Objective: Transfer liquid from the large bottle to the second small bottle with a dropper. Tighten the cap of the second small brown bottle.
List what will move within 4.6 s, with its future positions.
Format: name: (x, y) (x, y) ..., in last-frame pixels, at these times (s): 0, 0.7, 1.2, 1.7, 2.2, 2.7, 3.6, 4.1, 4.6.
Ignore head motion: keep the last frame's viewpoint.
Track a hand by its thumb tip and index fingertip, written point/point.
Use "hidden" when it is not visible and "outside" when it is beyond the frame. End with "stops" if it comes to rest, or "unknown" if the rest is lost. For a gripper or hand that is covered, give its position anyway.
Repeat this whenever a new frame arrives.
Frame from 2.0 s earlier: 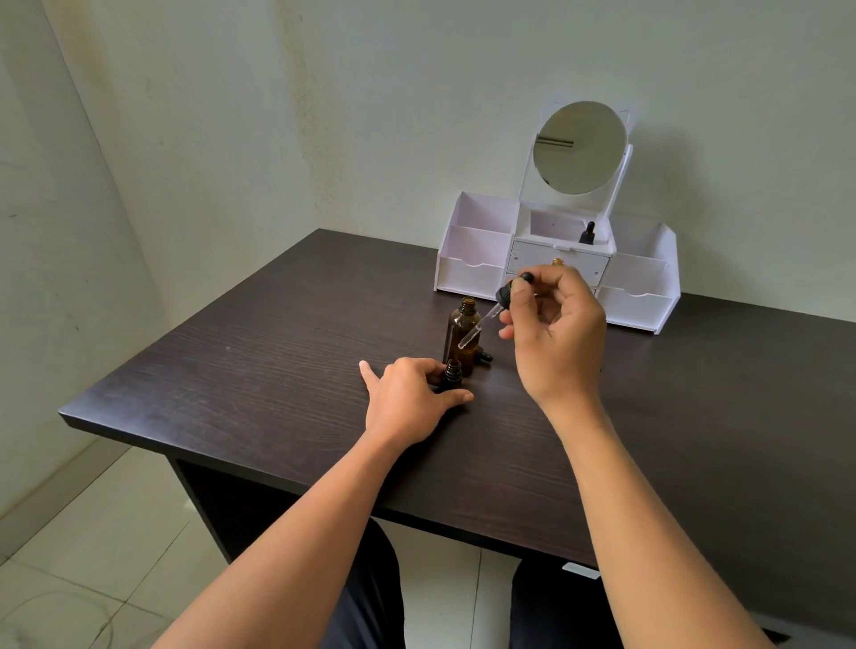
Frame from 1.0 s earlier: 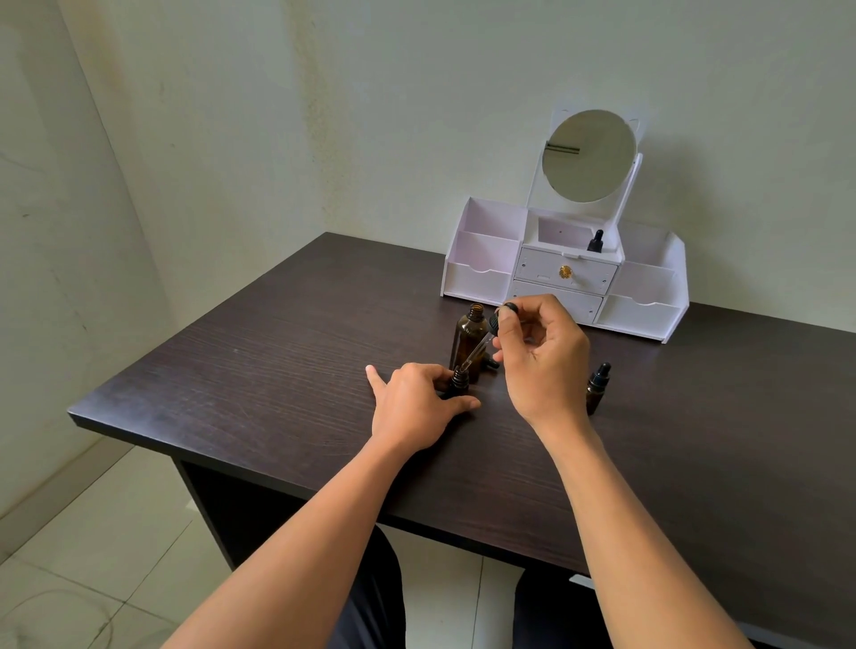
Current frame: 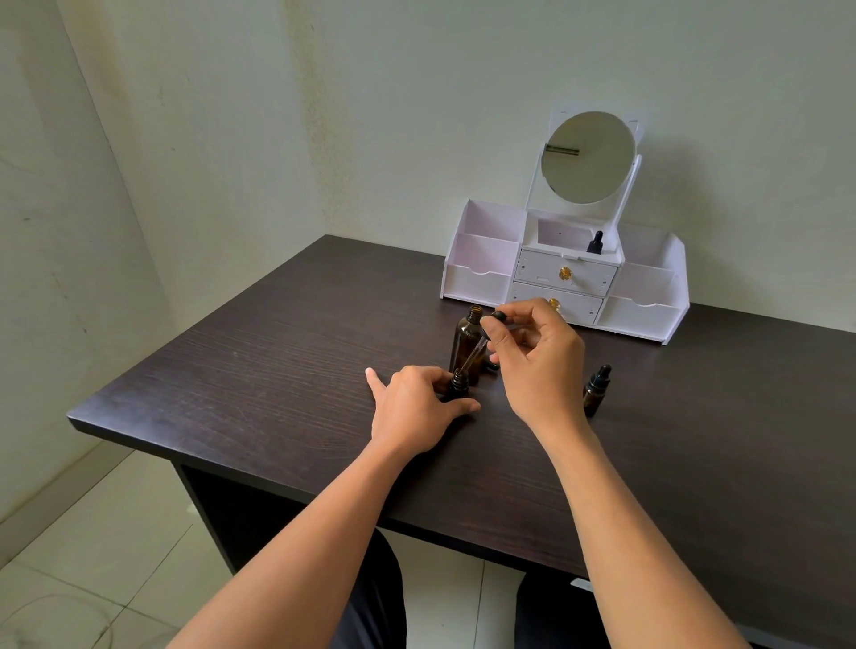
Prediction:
large bottle's black-capped glass dropper: (492, 327) (516, 285) (511, 256) (493, 268) (477, 309) stops
small black dropper cap: (491, 368) (491, 368) (491, 368) (491, 368) (491, 368) (490, 364) (475, 336) (460, 369) (459, 373)
right hand: (486, 318)/(495, 312) (517, 276)/(529, 267) (511, 246)/(521, 235) (497, 254)/(500, 244) (497, 273)/(500, 267) (494, 363)/(492, 352) (485, 322)/(483, 300) (467, 360)/(459, 338) (449, 356)/(465, 330)

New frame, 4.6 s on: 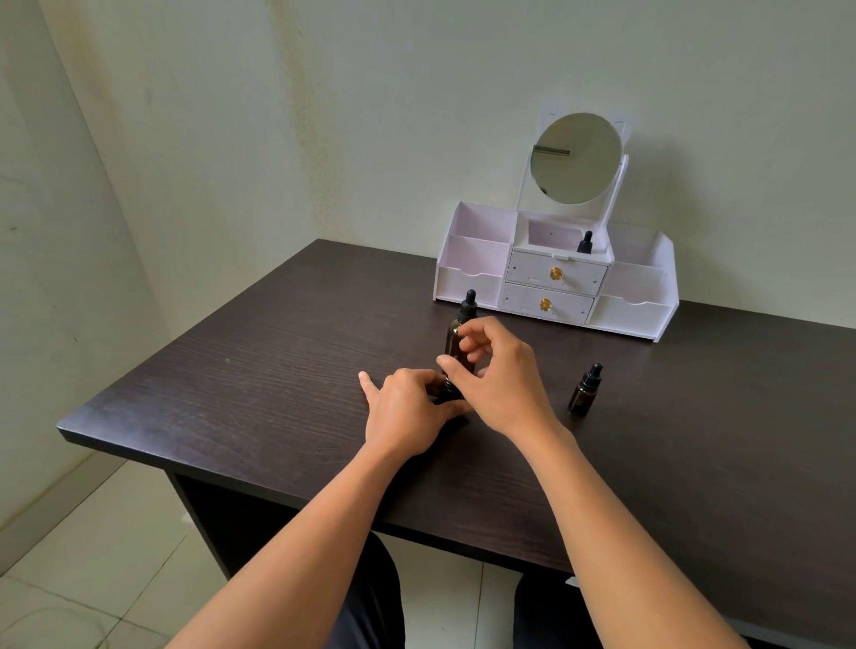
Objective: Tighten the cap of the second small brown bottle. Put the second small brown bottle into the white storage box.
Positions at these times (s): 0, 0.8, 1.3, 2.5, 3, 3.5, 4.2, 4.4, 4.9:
small brown glass bottle: (448, 392) (449, 393) (449, 391) (571, 280) (587, 212) (568, 237) (564, 246) stops
small black dropper cap: (451, 375) (454, 369) (454, 369) (585, 256) (597, 191) (574, 217) (567, 237) stops
left hand: (465, 388)/(450, 380) (463, 387)/(449, 380) (467, 387)/(451, 385) (487, 361)/(451, 345) stops
right hand: (442, 358)/(457, 332) (451, 363)/(455, 327) (450, 372)/(453, 334) (583, 241)/(586, 235) (599, 180)/(600, 173) (572, 215)/(569, 214) (568, 216)/(573, 210) (585, 193)/(590, 191) (592, 343)/(604, 339)

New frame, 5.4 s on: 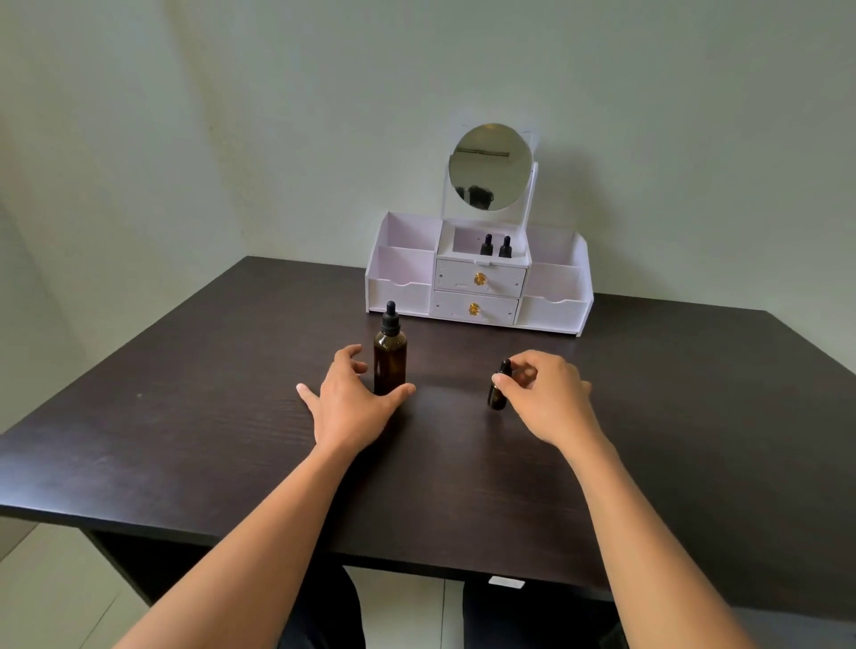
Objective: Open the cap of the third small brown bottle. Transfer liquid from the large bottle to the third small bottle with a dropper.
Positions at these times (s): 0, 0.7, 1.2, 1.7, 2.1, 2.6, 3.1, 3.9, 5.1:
small brown glass bottle: (498, 395) (373, 407) (378, 408) stops
small black dropper cap: (506, 369) (377, 382) (380, 383) (377, 386) (373, 385) (378, 377) (424, 355) (411, 373) (412, 373)
left hand: (408, 376)/(355, 344) (391, 402)/(369, 407) (398, 408)/(380, 412) (402, 411)/(381, 399) stops
right hand: (496, 368)/(503, 365) (364, 376)/(379, 370) (368, 384)/(376, 373) (382, 369)/(372, 351) (377, 373)/(367, 340) (380, 363)/(376, 352) (434, 357)/(433, 351) (417, 360)/(423, 350) (386, 299)/(389, 299)

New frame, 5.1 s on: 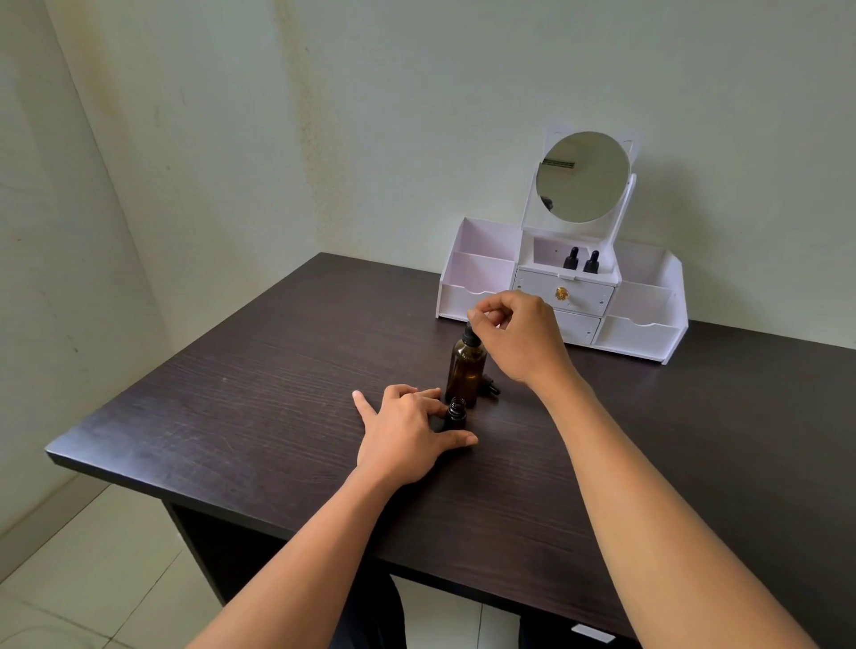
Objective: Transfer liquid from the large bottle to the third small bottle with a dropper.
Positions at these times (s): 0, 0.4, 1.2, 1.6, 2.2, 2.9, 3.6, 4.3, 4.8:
large bottle's black-capped glass dropper: (472, 335) (471, 335) (472, 335) (472, 335) (475, 318) (536, 263) (500, 341) (490, 347) (489, 348)
right hand: (474, 310)/(476, 310) (475, 314)/(473, 318) (478, 314)/(477, 321) (474, 310)/(478, 307) (480, 301)/(481, 298) (551, 239)/(548, 239) (512, 323)/(512, 321) (502, 329)/(501, 333) (486, 345)/(496, 335)

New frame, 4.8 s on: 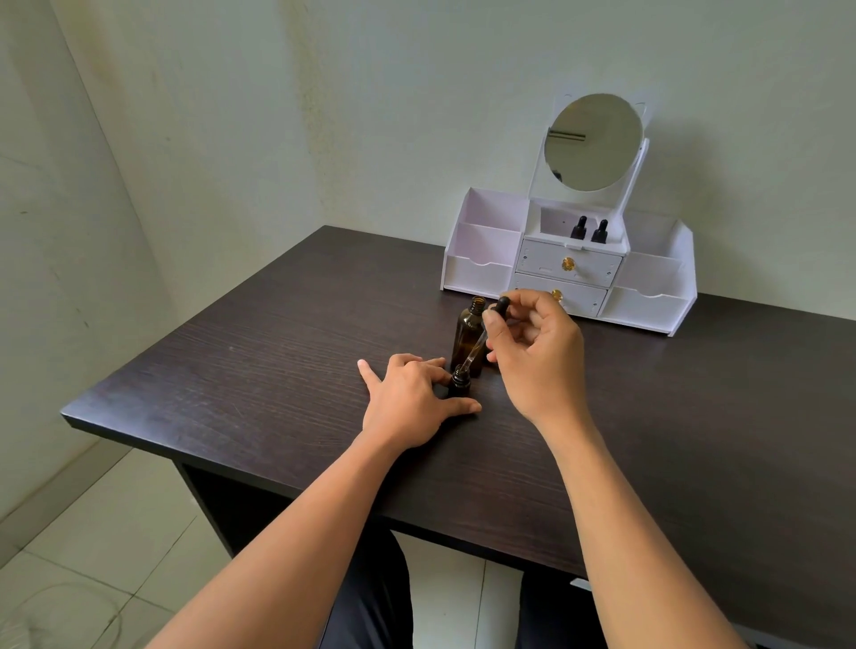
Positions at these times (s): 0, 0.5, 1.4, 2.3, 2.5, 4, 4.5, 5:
large bottle's black-capped glass dropper: (494, 313) (493, 319) (522, 240) (485, 275) (481, 273) (478, 294) stops
right hand: (491, 311)/(500, 301) (488, 315)/(496, 305) (528, 229)/(539, 219) (493, 260)/(489, 260) (487, 258)/(486, 258) (477, 278)/(480, 275) stops

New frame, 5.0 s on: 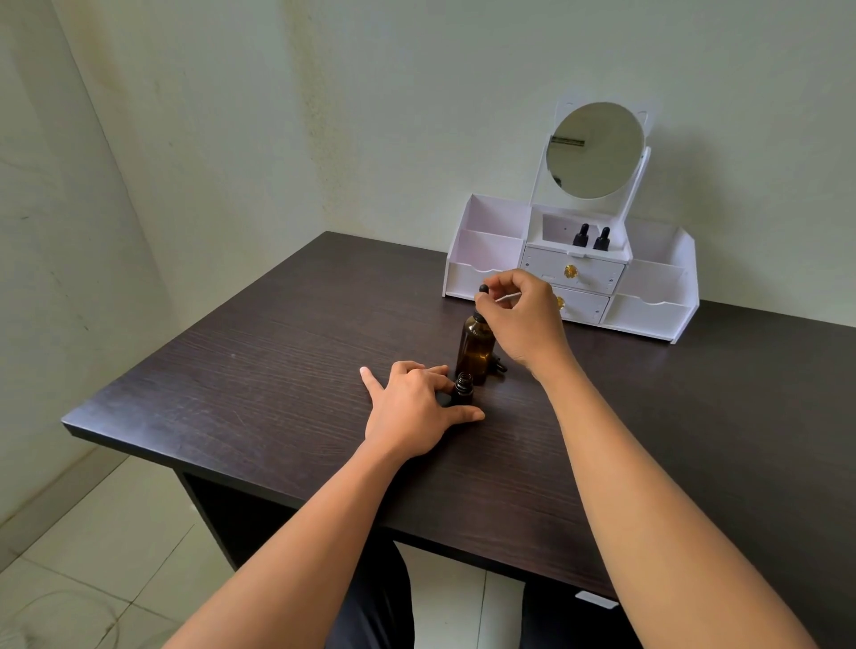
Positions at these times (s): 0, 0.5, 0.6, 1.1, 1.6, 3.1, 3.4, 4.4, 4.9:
large bottle's black-capped glass dropper: (480, 309) (495, 274) (506, 256) (552, 253) (526, 319) (500, 329) (500, 326) (523, 265) (490, 274)
right hand: (478, 292)/(484, 284) (500, 259)/(500, 256) (511, 240)/(511, 235) (565, 235)/(566, 234) (537, 306)/(540, 306) (496, 322)/(507, 314) (495, 322)/(506, 313) (525, 255)/(538, 246) (495, 259)/(498, 253)

